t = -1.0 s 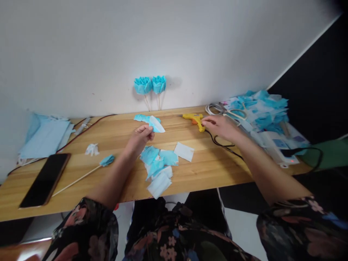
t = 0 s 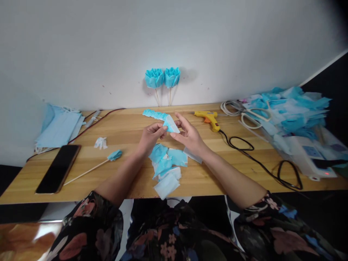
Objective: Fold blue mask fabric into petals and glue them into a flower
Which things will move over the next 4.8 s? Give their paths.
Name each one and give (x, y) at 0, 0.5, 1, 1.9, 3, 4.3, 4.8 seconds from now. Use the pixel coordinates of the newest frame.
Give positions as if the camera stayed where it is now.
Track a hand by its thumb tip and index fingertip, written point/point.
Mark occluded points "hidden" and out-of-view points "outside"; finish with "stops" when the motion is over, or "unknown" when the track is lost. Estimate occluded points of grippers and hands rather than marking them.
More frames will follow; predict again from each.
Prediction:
left hand: (169, 127)/(165, 134) (173, 129)/(169, 135) (174, 130)/(170, 135) (175, 131)/(169, 134) (173, 130)/(168, 134) (168, 127)/(164, 131) (172, 130)/(167, 135)
right hand: (169, 134)/(172, 112) (172, 132)/(175, 110) (173, 132)/(174, 110) (172, 133)/(172, 113) (172, 133)/(172, 115) (173, 131)/(171, 115) (177, 125)/(174, 114)

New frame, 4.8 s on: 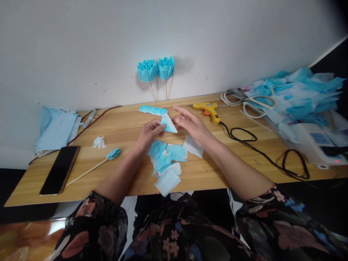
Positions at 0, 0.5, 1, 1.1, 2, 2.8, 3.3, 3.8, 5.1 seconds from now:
folded blue and white mask fabric piece: (168, 124) (174, 131) (173, 134) (173, 132) (173, 131) (171, 129) (172, 131) (171, 129) (169, 128)
left hand: (168, 124)/(164, 130) (176, 132)/(169, 135) (176, 133)/(170, 135) (176, 132)/(169, 134) (174, 129)/(170, 133) (172, 128)/(167, 133) (173, 127)/(170, 134) (172, 128)/(170, 132) (170, 126)/(167, 130)
right hand: (173, 119)/(170, 108) (170, 126)/(165, 115) (174, 124)/(168, 113) (174, 122)/(168, 113) (173, 123)/(169, 114) (174, 120)/(170, 112) (173, 122)/(169, 114) (174, 119)/(170, 113) (172, 120)/(168, 113)

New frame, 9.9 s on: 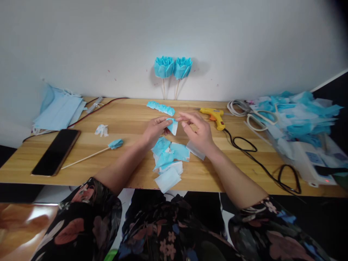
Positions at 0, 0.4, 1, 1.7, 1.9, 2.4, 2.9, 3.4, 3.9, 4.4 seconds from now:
right hand: (184, 123)/(177, 114) (182, 118)/(183, 124) (179, 126)/(183, 126) (180, 125)/(180, 126) (185, 123)/(182, 114) (178, 126)/(173, 127) (177, 125)/(177, 125) (177, 124)/(181, 124) (178, 124)/(182, 124) (179, 123)/(183, 122)

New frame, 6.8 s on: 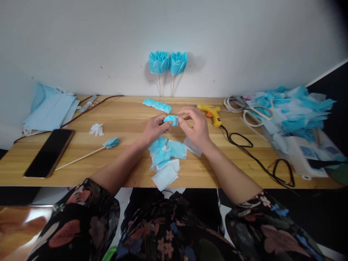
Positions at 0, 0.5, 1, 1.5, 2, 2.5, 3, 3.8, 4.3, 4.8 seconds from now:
folded blue and white mask fabric piece: (171, 120) (166, 113) (162, 109) (159, 107) (159, 108) (160, 109) (160, 108) (161, 108) (170, 114) (175, 119)
yellow hot glue gun: (210, 112) (210, 113) (214, 96) (202, 102) (185, 114) (185, 113) (185, 113) (212, 103) (213, 115) (213, 115)
left hand: (175, 123)/(169, 126) (168, 117)/(164, 123) (164, 112)/(161, 120) (160, 110)/(158, 117) (161, 110)/(158, 117) (163, 111)/(159, 118) (162, 110)/(159, 117) (162, 110)/(158, 118) (171, 116)/(166, 123) (175, 121)/(169, 128)
right hand: (180, 118)/(177, 116) (217, 111)/(220, 116) (219, 101)/(218, 101) (195, 109)/(194, 108) (181, 118)/(182, 126) (181, 117)/(184, 127) (181, 118)/(186, 128) (208, 101)/(208, 109) (217, 101)/(215, 107) (181, 122)/(176, 107)

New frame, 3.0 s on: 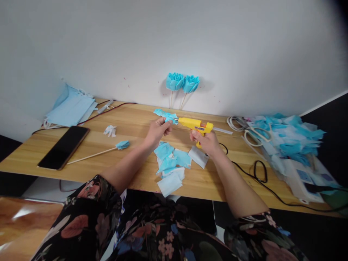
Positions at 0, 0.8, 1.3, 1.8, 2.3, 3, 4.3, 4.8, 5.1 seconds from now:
folded blue and white mask fabric piece: (171, 119) (173, 119) (180, 125) (184, 130) (181, 130) (180, 131) (181, 132) stops
yellow hot glue gun: (196, 126) (218, 120) (219, 131) stops
left hand: (173, 121)/(169, 127) (173, 120)/(169, 127) (181, 127)/(175, 132) (185, 132)/(178, 137) (184, 135)/(179, 136) (182, 135)/(178, 137) (183, 134)/(177, 138) (183, 133)/(176, 138) (180, 133)/(176, 137)
right hand: (190, 130)/(193, 139) (213, 118)/(213, 125) (221, 119)/(219, 123) (189, 133)/(185, 119) (186, 134)/(183, 122) (186, 132)/(185, 131) (186, 133)/(183, 134) (187, 133)/(184, 135) (194, 126)/(191, 122)

